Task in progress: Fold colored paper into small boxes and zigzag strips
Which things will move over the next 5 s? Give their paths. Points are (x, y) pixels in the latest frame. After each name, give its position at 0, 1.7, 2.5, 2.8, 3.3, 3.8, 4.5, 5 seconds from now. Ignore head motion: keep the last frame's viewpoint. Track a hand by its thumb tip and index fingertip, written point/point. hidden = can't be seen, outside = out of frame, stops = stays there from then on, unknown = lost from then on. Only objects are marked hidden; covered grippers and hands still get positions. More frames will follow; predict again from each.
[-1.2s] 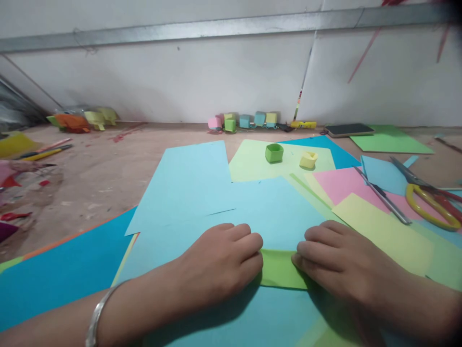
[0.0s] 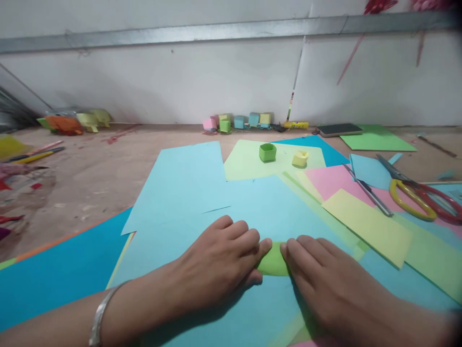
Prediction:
green paper strip: (275, 259) (258, 251) (272, 244) (269, 248) (270, 263) (271, 258) (271, 260) (276, 258)
left hand: (266, 274)/(269, 247) (251, 264)/(265, 239) (246, 265)/(275, 261) (255, 260)/(264, 227) (249, 248)/(260, 250) (243, 242)/(246, 255) (246, 259)/(242, 270) (251, 261)/(252, 263)

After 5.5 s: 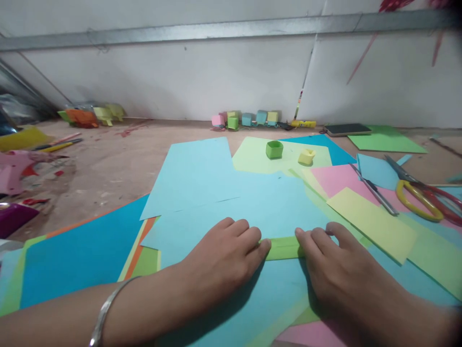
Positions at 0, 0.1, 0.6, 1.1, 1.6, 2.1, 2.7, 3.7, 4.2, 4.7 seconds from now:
green paper strip: (282, 249) (282, 248) (273, 249) (265, 247) (267, 246) (271, 251) (274, 250) (279, 247) (277, 231) (276, 221)
left hand: (259, 251)/(262, 248) (260, 251)/(261, 250) (247, 250)/(242, 261) (200, 250)/(204, 264) (243, 235)/(245, 235) (251, 238)/(244, 249) (252, 250)/(253, 261) (262, 235)/(247, 251) (260, 232)/(261, 229) (275, 258)/(264, 270)
right hand: (315, 260)/(300, 250) (323, 251)/(316, 257) (305, 272)/(294, 273) (306, 276)/(294, 273) (303, 249)/(284, 243) (300, 240)/(295, 254) (296, 255)/(287, 248) (319, 252)/(311, 266) (312, 230)/(305, 241) (303, 271)/(293, 273)

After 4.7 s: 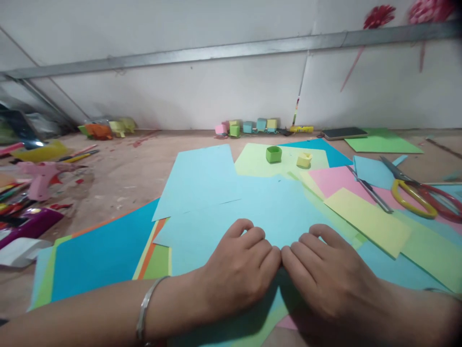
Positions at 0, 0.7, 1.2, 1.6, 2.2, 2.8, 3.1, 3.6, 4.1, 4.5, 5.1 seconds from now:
green paper strip: (274, 219) (273, 210) (280, 177) (268, 185) (269, 180) (268, 185) (275, 186) (275, 187) (271, 187) (267, 180) (276, 184)
left hand: (272, 250)/(264, 264) (250, 207)/(244, 215) (233, 165)/(238, 178) (291, 198)/(289, 208) (286, 189)/(281, 196) (298, 212)/(294, 212) (286, 184)/(285, 192) (237, 144)/(250, 155) (303, 214)/(298, 217) (291, 188)/(286, 205) (296, 220)/(296, 214)
right hand: (297, 261)/(290, 266) (308, 210)/(303, 221) (307, 195)/(304, 205) (299, 207)/(298, 218) (295, 209)/(300, 216) (295, 212)/(304, 224) (302, 216)/(322, 225) (303, 213)/(319, 225) (295, 219)/(309, 236) (302, 210)/(294, 213) (303, 214)/(292, 220)

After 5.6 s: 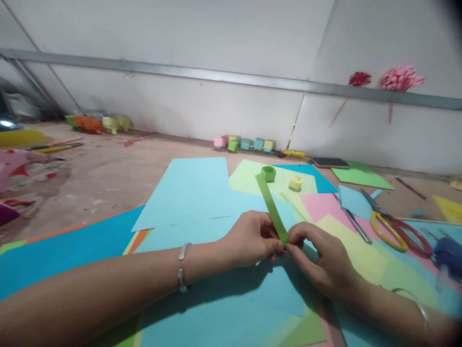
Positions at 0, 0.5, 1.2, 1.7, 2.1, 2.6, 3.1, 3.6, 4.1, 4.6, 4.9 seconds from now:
green paper strip: (272, 208) (272, 208) (293, 197) (283, 204) (291, 209) (288, 208) (287, 215) (289, 200) (297, 214) (288, 209) (302, 227)
left hand: (283, 249)/(289, 247) (283, 250)/(287, 237) (288, 239)/(286, 239) (287, 243)/(283, 242) (284, 243)/(283, 242) (286, 242)/(287, 241) (295, 244)/(288, 246) (291, 239)/(282, 237) (283, 241)/(286, 244) (280, 242)/(287, 247) (286, 245)/(286, 250)
right hand: (292, 243)/(293, 248) (292, 240)/(294, 241) (294, 234)/(293, 238) (292, 238)/(289, 236) (294, 237)/(290, 239) (299, 238)/(292, 241) (301, 237)/(291, 243) (297, 238)/(288, 239) (292, 238)/(289, 241) (291, 240)/(290, 244) (291, 244)/(295, 247)

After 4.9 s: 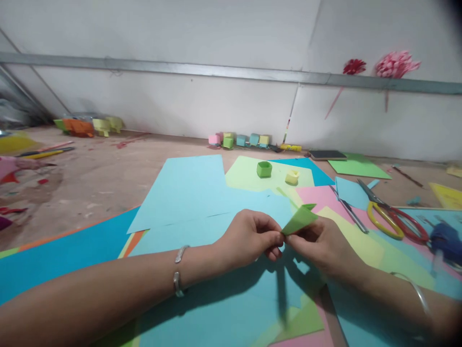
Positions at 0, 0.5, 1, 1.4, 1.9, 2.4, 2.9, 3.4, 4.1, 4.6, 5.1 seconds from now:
green paper strip: (297, 221) (293, 208) (295, 283) (277, 283) (282, 294) (296, 261) (289, 204) (283, 208) (295, 251) (294, 271) (278, 270)
left hand: (282, 239)/(282, 244) (285, 241)/(281, 235) (280, 242)/(281, 236) (284, 241)/(280, 234) (289, 242)/(282, 227) (284, 229)/(272, 222) (285, 231)/(275, 225) (283, 239)/(278, 229) (287, 238)/(283, 233) stops
right hand: (286, 237)/(291, 241) (288, 240)/(289, 239) (290, 238)/(288, 240) (288, 234)/(287, 240) (287, 237)/(289, 245) (289, 233)/(284, 240) (283, 231)/(287, 231) (284, 236)/(284, 231) (289, 235)/(289, 237) stops

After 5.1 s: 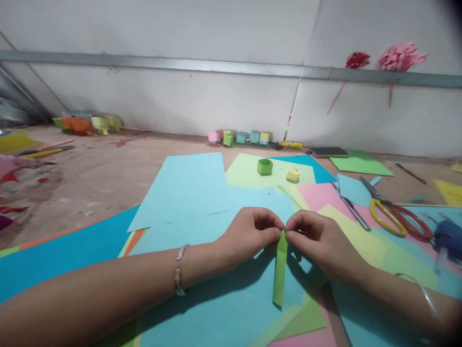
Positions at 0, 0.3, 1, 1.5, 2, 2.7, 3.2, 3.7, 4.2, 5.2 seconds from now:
green paper strip: (280, 268) (279, 277) (295, 220) (294, 208) (287, 218) (285, 248) (286, 258) (283, 258) (282, 258) (290, 213)
left hand: (287, 236)/(283, 233) (290, 242)/(282, 232) (289, 226)/(285, 225) (288, 235)/(286, 228) (282, 237)/(283, 233) (283, 239)/(284, 233) (288, 239)/(281, 233) (286, 237)/(283, 233) (285, 234)/(278, 220) (290, 227)/(281, 222)
right hand: (287, 232)/(288, 236) (286, 237)/(289, 240) (289, 226)/(288, 229) (285, 226)/(291, 226) (283, 233)/(290, 235) (288, 239)/(289, 237) (289, 232)/(286, 234) (287, 232)/(291, 235) (290, 232)/(283, 238) (288, 225)/(291, 228)

